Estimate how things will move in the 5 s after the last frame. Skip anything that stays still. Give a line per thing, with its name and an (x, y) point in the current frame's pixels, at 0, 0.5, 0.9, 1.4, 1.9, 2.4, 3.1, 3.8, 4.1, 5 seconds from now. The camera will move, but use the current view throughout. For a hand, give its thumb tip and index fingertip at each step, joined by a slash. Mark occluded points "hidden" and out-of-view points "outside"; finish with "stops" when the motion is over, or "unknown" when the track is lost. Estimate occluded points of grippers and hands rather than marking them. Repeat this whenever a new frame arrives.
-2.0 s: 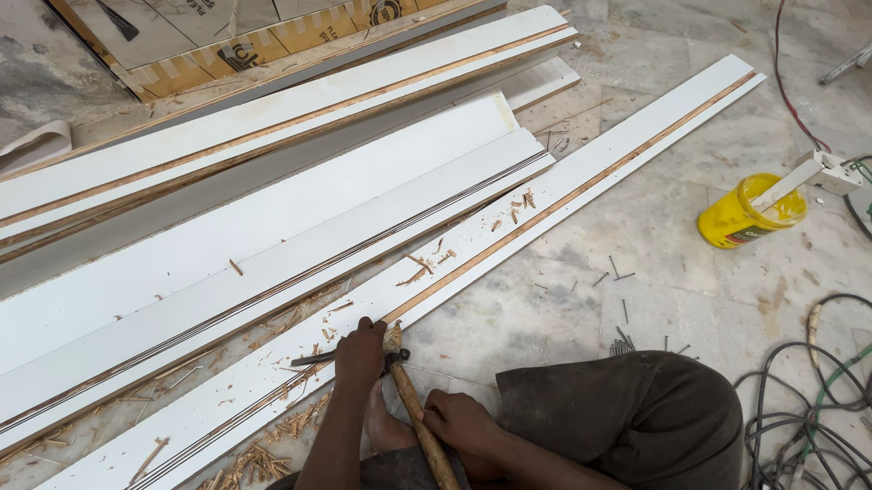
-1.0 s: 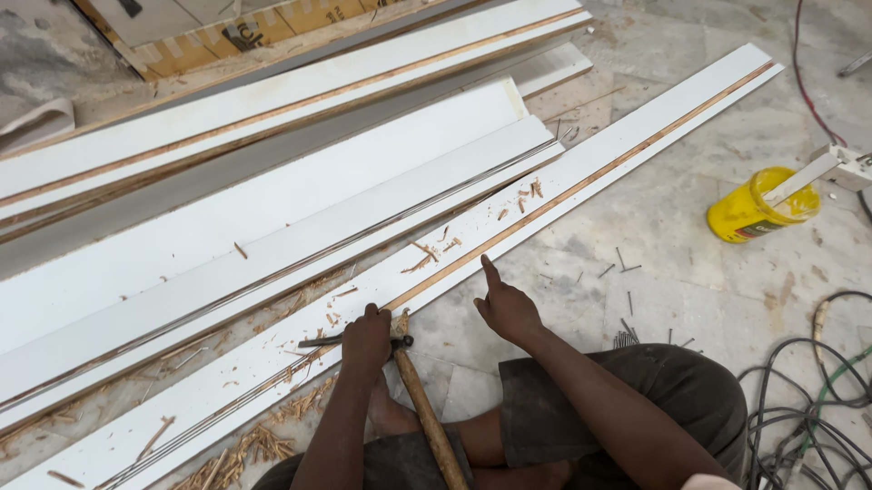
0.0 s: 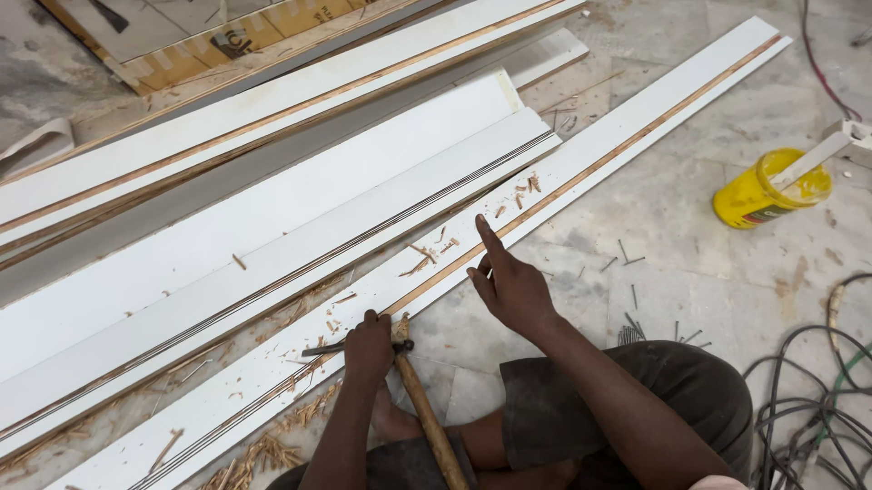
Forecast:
ball-peen hammer with wooden handle: (426, 415) (426, 415) (426, 415) (426, 415) (426, 415) (426, 415) (426, 415) (426, 415) (426, 415) (432, 440)
chisel with worn wooden handle: (357, 343) (360, 346) (361, 350) (361, 346) (365, 351) (369, 350) (371, 348) (369, 340) (316, 338) (364, 334)
long white plank with dark scored lines: (223, 298) (223, 298) (223, 298) (223, 298) (223, 298) (172, 327) (152, 316) (143, 354) stops
left hand: (384, 340)/(384, 330) (387, 343)/(387, 330) (387, 344)/(386, 330) (387, 342)/(386, 331) (392, 346)/(387, 329) (390, 342)/(389, 335) (394, 340)/(391, 334) (393, 339)/(393, 327) (347, 329)/(336, 310) (392, 329)/(382, 307)
right hand: (472, 275)/(485, 218) (472, 272)/(489, 214) (467, 294)/(468, 257) (488, 307)/(463, 271) (401, 258)/(384, 232) (364, 260)/(361, 250) (358, 231)/(356, 224) (439, 314)/(438, 300) (408, 321)/(390, 302) (394, 419)/(402, 419)

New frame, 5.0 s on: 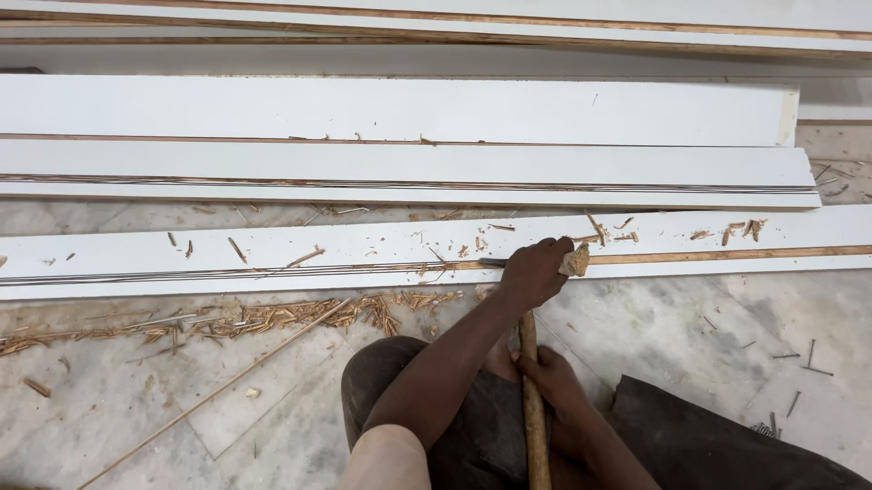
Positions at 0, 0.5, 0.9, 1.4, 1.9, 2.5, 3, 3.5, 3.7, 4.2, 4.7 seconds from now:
ball-peen hammer with wooden handle: (533, 388) (545, 393) (550, 389) (657, 348) (674, 336) (676, 350) (637, 351) (658, 351) (604, 381) (684, 332) (642, 349)
left hand: (562, 274)/(566, 250) (557, 283)/(568, 261) (580, 293)/(580, 264) (579, 261)/(567, 247) (577, 256)/(563, 243) (578, 263)/(558, 252) (576, 262)/(559, 250) (565, 265)/(550, 252) (562, 265)/(548, 251) (577, 263)/(560, 250) (557, 264)/(544, 252)
right hand: (518, 349)/(518, 354) (536, 363)/(525, 366) (536, 371)/(530, 379) (631, 352)/(628, 349) (637, 349)/(636, 349) (647, 355)/(647, 357) (631, 361)/(629, 362) (633, 364)/(632, 363) (602, 389)/(602, 391) (651, 344)/(651, 344) (625, 353)/(625, 350)

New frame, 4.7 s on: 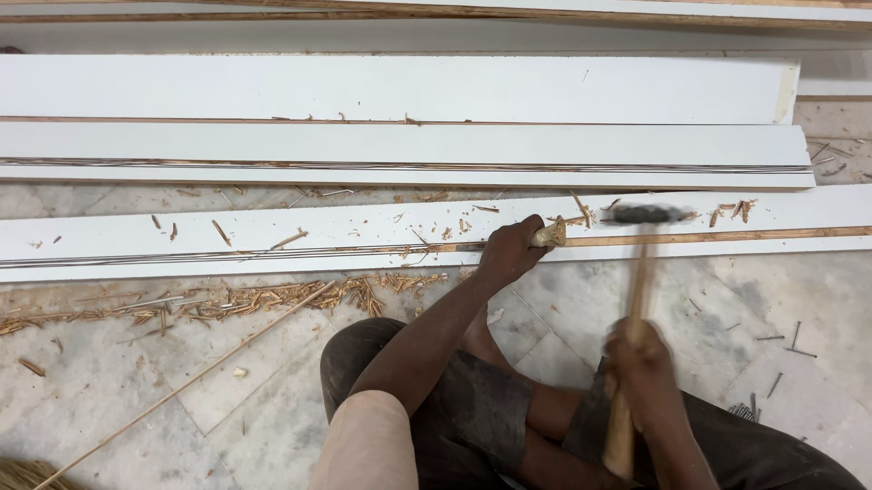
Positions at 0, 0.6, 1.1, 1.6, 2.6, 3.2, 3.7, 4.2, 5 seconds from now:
ball-peen hammer with wooden handle: (634, 333) (618, 326) (580, 341) (602, 350) (658, 334) (602, 352) (650, 366) (635, 361) (653, 332)
chisel with worn wooden handle: (512, 242) (491, 237) (487, 241) (489, 242) (487, 240) (485, 242) (495, 239) (481, 242) (478, 245)
left hand: (551, 247)/(538, 234) (527, 236)/(519, 226) (524, 240)/(516, 231) (523, 246)/(516, 234) (517, 249)/(511, 237) (512, 246)/(510, 235) (518, 252)/(525, 244) (516, 248)/(511, 236) (507, 254)/(504, 238)
right hand: (614, 338)/(614, 335) (592, 339)/(595, 334) (571, 342)/(572, 338) (587, 344)/(584, 344) (634, 340)/(632, 338) (596, 338)/(590, 341) (635, 352)/(634, 354) (622, 345)/(620, 350) (631, 323)/(626, 325)

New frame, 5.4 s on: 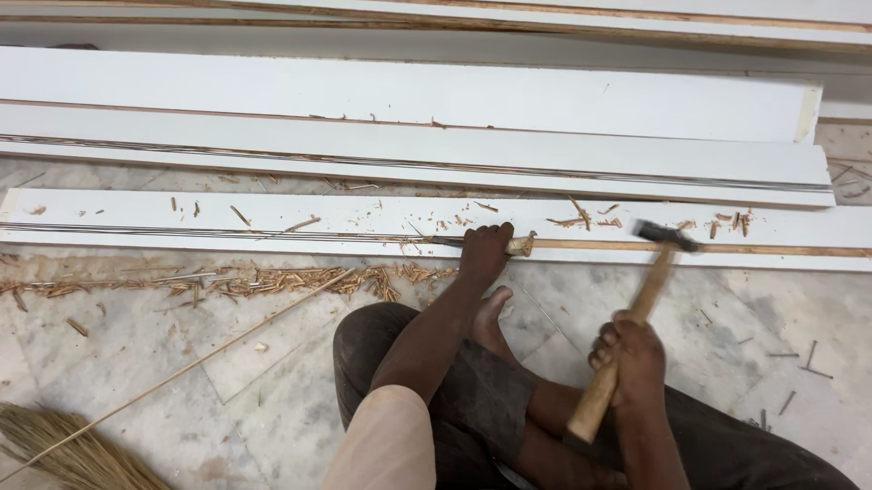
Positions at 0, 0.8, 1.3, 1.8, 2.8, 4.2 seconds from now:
ball-peen hammer with wooden handle: (628, 331) (586, 337) (618, 347) (584, 350) (641, 346) (736, 293)
chisel with worn wooden handle: (481, 244) (460, 239) (327, 224) (425, 235) (576, 249) (596, 220)
long white plank with partly chiseled groove: (582, 233) (582, 233) (582, 233) (600, 226) (721, 223) (729, 219)
left hand: (506, 252)/(506, 240) (483, 240)/(486, 223) (377, 217)/(363, 189) (457, 268)/(472, 197) (607, 262)/(618, 235) (629, 230)/(621, 200)
right hand: (611, 323)/(610, 323) (574, 328)/(570, 327) (610, 329)/(610, 334) (578, 335)/(574, 336) (645, 326)/(637, 326) (705, 297)/(703, 298)

